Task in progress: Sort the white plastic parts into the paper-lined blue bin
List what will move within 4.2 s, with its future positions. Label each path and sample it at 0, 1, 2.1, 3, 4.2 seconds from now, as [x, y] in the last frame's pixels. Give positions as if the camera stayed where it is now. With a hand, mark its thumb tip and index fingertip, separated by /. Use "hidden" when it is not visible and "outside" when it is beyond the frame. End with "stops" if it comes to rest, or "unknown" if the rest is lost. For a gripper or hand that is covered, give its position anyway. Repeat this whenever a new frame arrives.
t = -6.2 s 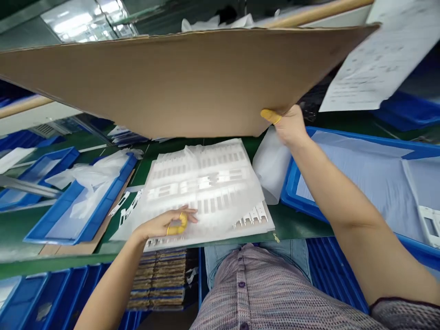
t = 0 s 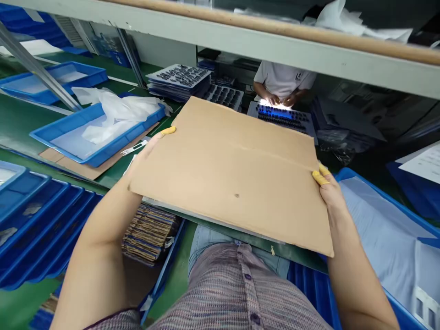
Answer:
brown cardboard sheet: [237, 172] [246, 179] [235, 177] [230, 177] [233, 183]
layered stack of white parts and sheets: hidden [216, 222] [216, 222] [216, 222] [246, 223]
right hand: [309, 172]/[312, 164] [293, 181]/[305, 170] [279, 174]/[291, 164] [278, 172]/[289, 165] [277, 176]/[277, 168]

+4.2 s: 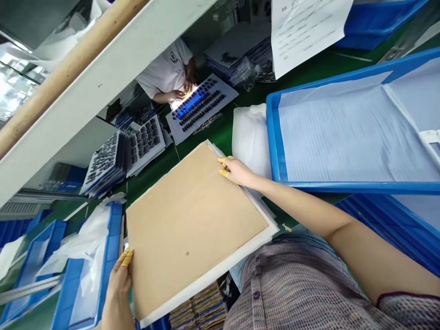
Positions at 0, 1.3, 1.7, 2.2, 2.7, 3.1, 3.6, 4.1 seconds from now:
brown cardboard sheet: [192, 225] [188, 222] [190, 221] [196, 215] [200, 202] [202, 201] [201, 205] [198, 211]
layered stack of white parts and sheets: [213, 273] [217, 273] [218, 269] [216, 270] [216, 264] [216, 263] [212, 268] [211, 272]
right hand: [222, 171]/[216, 164] [230, 179]/[219, 168] [230, 174]/[222, 162] [230, 171]/[226, 161] [227, 175]/[228, 161] [227, 181]/[224, 162] [227, 179]/[224, 162] [222, 180]/[226, 163]

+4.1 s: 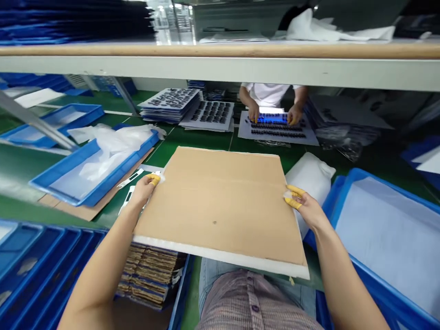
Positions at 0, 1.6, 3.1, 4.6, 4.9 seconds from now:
brown cardboard sheet: [223, 200] [218, 188] stops
bunch of white slotted plastic parts: hidden hidden outside [276, 218] [296, 227]
left hand: [163, 179]/[158, 180] [194, 249]/[204, 221] [286, 270]/[320, 286] [277, 229]/[274, 210] [306, 256]/[294, 236]
right hand: [283, 197]/[286, 187] [269, 261]/[264, 233] outside [310, 223]/[301, 215] [286, 239]/[292, 234]

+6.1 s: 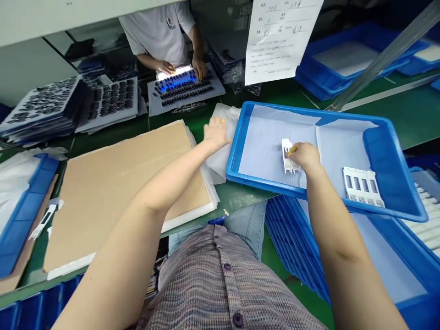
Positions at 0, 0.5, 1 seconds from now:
white foam wrapping sheet: [221, 147] [219, 130] [184, 105]
left hand: [231, 143]/[229, 129] [219, 87]/[220, 97] [139, 103]/[143, 103]
right hand: [287, 155]/[289, 153] [214, 141]/[223, 118] [194, 82]/[193, 84]

